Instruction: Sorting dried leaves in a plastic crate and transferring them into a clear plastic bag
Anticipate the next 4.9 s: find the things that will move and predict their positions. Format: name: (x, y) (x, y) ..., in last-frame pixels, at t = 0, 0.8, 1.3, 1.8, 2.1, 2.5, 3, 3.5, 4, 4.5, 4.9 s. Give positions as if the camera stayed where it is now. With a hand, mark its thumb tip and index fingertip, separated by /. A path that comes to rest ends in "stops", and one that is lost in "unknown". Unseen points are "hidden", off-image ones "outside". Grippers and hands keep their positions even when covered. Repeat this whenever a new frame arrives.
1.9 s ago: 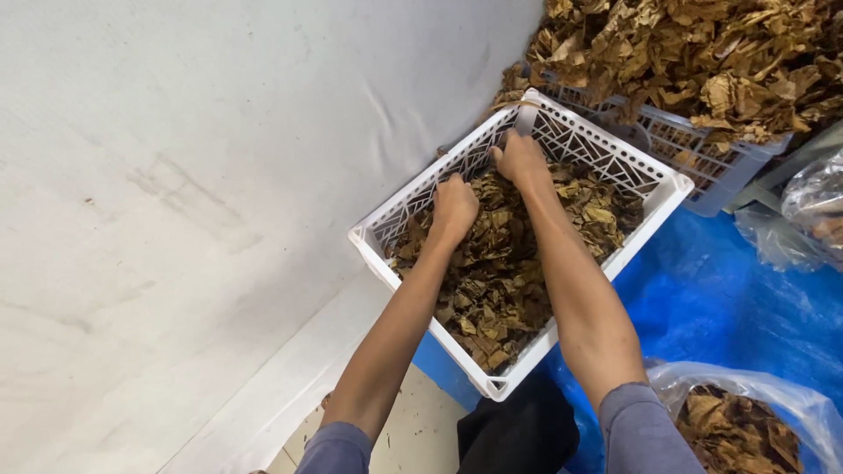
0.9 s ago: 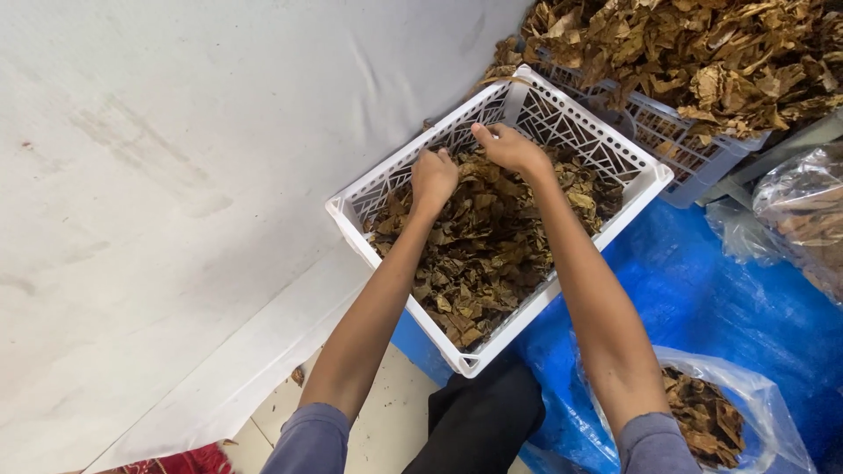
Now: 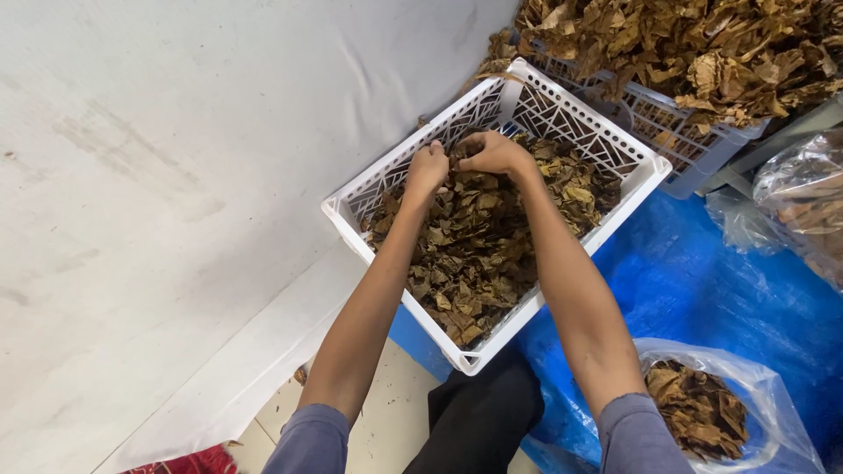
first handful of dried brown leaves: (461, 154) (461, 151) (470, 147) (496, 147) (513, 113) (512, 162) (628, 399) (700, 430) (711, 440) (715, 441) (720, 455)
left hand: (432, 143)/(438, 156) (443, 140)/(437, 153) (450, 134)/(448, 147) (458, 132)/(461, 132) (459, 126)/(469, 124) (442, 145)/(472, 125) (617, 370)/(629, 348) (704, 421)/(706, 400) (700, 402)/(699, 369) (702, 428)/(716, 394) (703, 435)/(723, 396)
right hand: (450, 165)/(465, 147) (450, 167)/(465, 147) (467, 156)/(464, 144) (488, 126)/(488, 126) (519, 88)/(518, 96) (537, 126)/(545, 141) (648, 384)/(651, 371) (740, 421)/(738, 412) (750, 429)/(749, 402) outside/(765, 417) (743, 473)/(746, 434)

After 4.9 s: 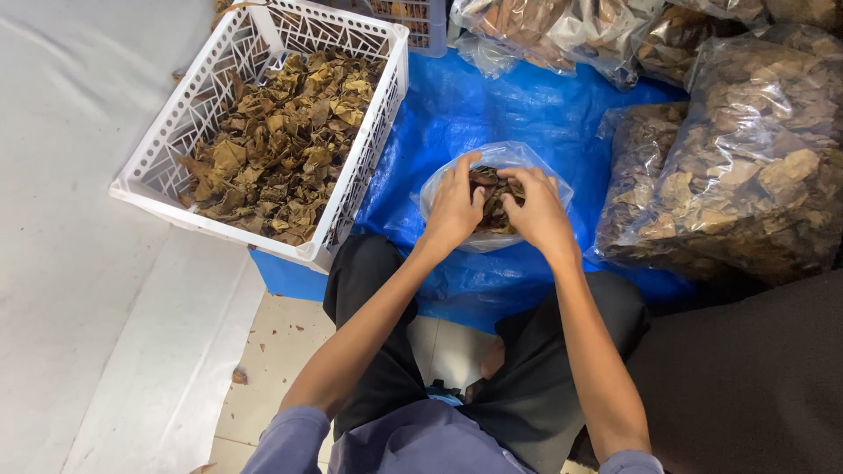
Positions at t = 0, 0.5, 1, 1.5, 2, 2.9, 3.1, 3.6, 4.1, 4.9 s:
second handful of dried brown leaves: hidden hidden hidden hidden hidden hidden hidden hidden (262, 106) (269, 73)
open clear plastic bag of leaves: (495, 196) (495, 196) (495, 196) (490, 192) (476, 202) (487, 214) (487, 202) stops
left hand: (479, 189)/(478, 156) (487, 207)/(486, 188) (482, 201)/(486, 184) (521, 213)/(512, 192) (518, 211)/(514, 200) (499, 198)/(507, 191) (457, 195)/(466, 188) (252, 114)/(241, 94) (245, 126)/(239, 96) (235, 91)/(238, 79)
right hand: (507, 197)/(502, 173) (500, 202)/(504, 176) (510, 204)/(509, 189) (548, 189)/(565, 166) (524, 185)/(522, 181) (509, 195)/(530, 162) (481, 190)/(498, 157) (322, 117)/(311, 103) (268, 116)/(264, 96) (263, 54)/(274, 47)

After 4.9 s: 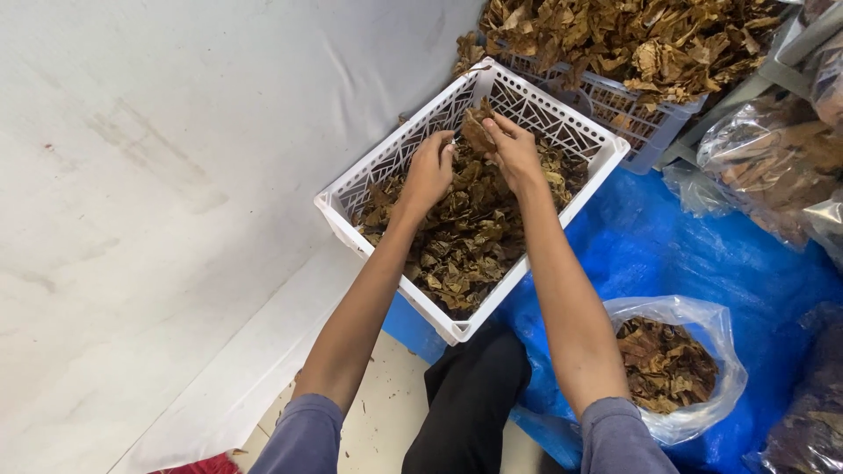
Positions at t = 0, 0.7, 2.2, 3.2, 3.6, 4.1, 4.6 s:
second handful of dried brown leaves: (477, 133) (496, 176) (673, 332) (656, 326) (654, 329) hidden hidden
open clear plastic bag of leaves: (665, 367) (665, 367) (665, 367) (665, 367) (678, 341) (665, 293) (650, 313)
left hand: (446, 142)/(450, 130) (496, 144)/(470, 155) (667, 310)/(674, 296) (627, 320)/(624, 312) (639, 335)/(651, 310) (645, 293)/(660, 262) (655, 293)/(671, 278)
right hand: (484, 118)/(491, 112) (495, 169)/(498, 155) (686, 346)/(707, 321) (656, 348)/(692, 325) (659, 336)/(676, 311) (661, 299)/(683, 266) (664, 305)/(677, 277)

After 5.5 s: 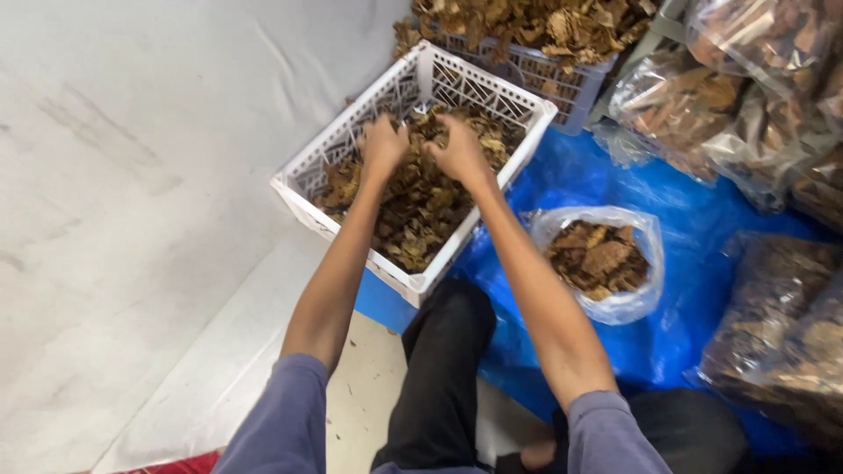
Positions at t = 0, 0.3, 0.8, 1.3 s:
left hand: (407, 129)/(398, 122) (399, 125)/(394, 130) (393, 117)/(406, 133) (401, 112)/(404, 124)
right hand: (429, 144)/(441, 119) (407, 140)/(424, 118) (408, 142)/(403, 133) (407, 126)/(410, 112)

